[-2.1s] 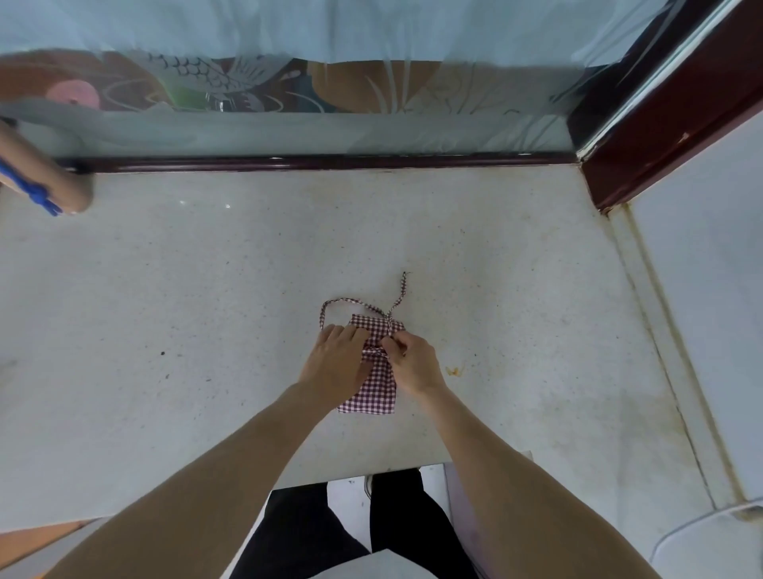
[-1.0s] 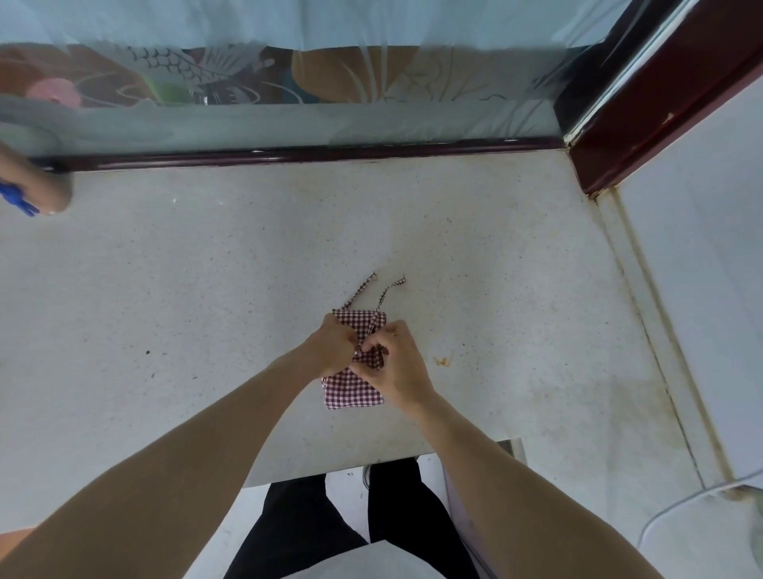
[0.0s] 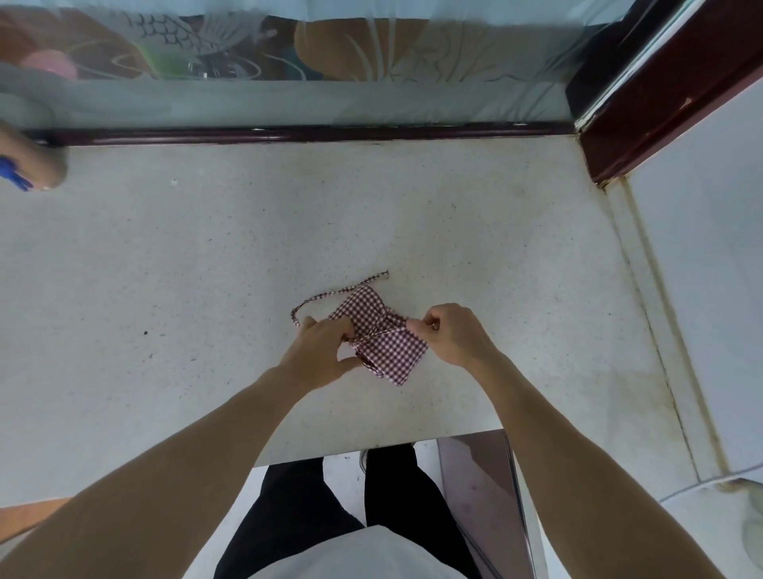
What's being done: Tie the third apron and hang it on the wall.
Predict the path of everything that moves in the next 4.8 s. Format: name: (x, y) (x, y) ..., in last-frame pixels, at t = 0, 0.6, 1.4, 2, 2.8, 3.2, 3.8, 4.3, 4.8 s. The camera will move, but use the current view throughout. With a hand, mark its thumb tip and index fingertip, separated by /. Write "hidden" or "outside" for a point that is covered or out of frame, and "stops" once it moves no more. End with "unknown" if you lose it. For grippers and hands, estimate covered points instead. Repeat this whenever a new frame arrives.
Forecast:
red and white checkered apron: (379, 335) (376, 334) (387, 354) (387, 358) (407, 384) (409, 396) (409, 393) (416, 394) (408, 354)
left hand: (365, 357)/(353, 340) (365, 339)/(335, 341) (352, 318)/(338, 343) (412, 349)/(396, 369) (400, 383)/(420, 378) (418, 376)/(414, 397) (409, 367)/(411, 388) (412, 364)/(409, 362) (413, 354)/(409, 350)
right hand: (408, 322)/(428, 338) (435, 322)/(442, 331) (399, 336)/(409, 340) (408, 342)/(409, 352) (406, 358)/(402, 353) (417, 384)/(423, 374) (400, 380)/(413, 370) (416, 374)/(419, 379) (418, 359)/(417, 355)

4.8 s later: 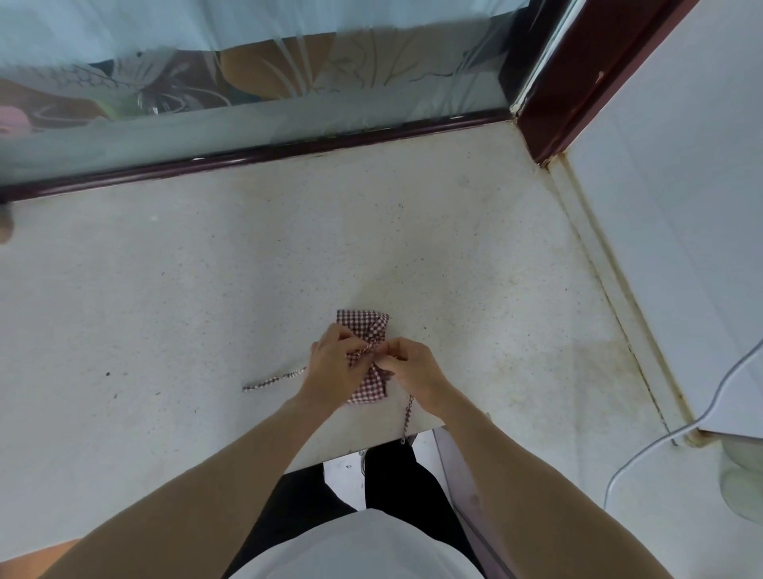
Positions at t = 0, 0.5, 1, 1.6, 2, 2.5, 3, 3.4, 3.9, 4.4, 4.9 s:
left hand: (370, 356)/(367, 352) (360, 361)/(362, 350) (347, 346)/(347, 345) (347, 330)/(335, 342) (349, 325)/(334, 337) (348, 314)/(339, 322) (333, 307)/(336, 307) (334, 310)/(334, 313) (338, 307)/(327, 321) (321, 295)/(304, 312) (324, 293)/(313, 314)
right hand: (374, 360)/(372, 357) (365, 347)/(361, 340) (350, 352)/(351, 340) (348, 364)/(353, 360) (355, 357)/(363, 357) (353, 356)/(372, 362) (362, 361)/(376, 359) (360, 366)/(371, 357) (364, 369)/(376, 364) stops

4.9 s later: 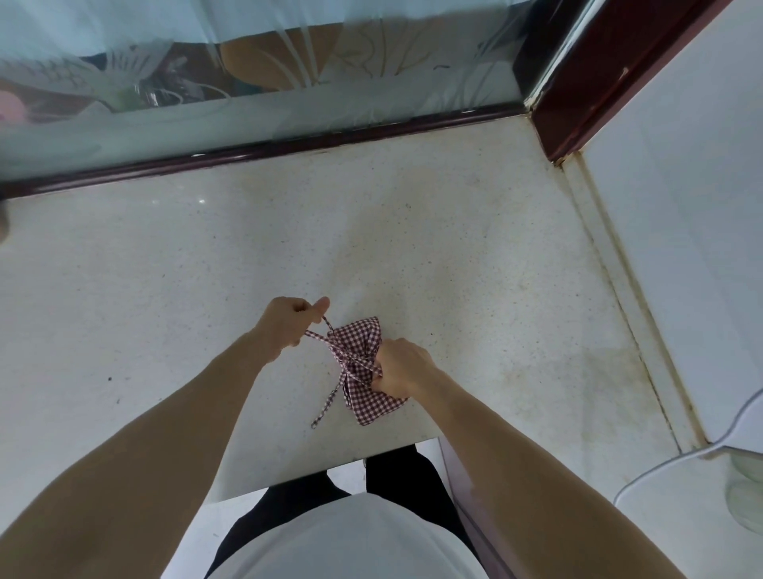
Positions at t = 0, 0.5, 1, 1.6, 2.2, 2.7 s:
red and white checkered apron: (364, 369) (366, 375) (376, 379) (397, 349) (584, 102) hidden
left hand: (329, 301)/(318, 323) (356, 313)/(359, 302) (339, 328)/(352, 322) (389, 287)/(403, 257) outside unknown
right hand: (372, 377)/(383, 370) (375, 323)/(371, 352) (418, 362)/(445, 378) (460, 315)/(463, 338) outside unknown

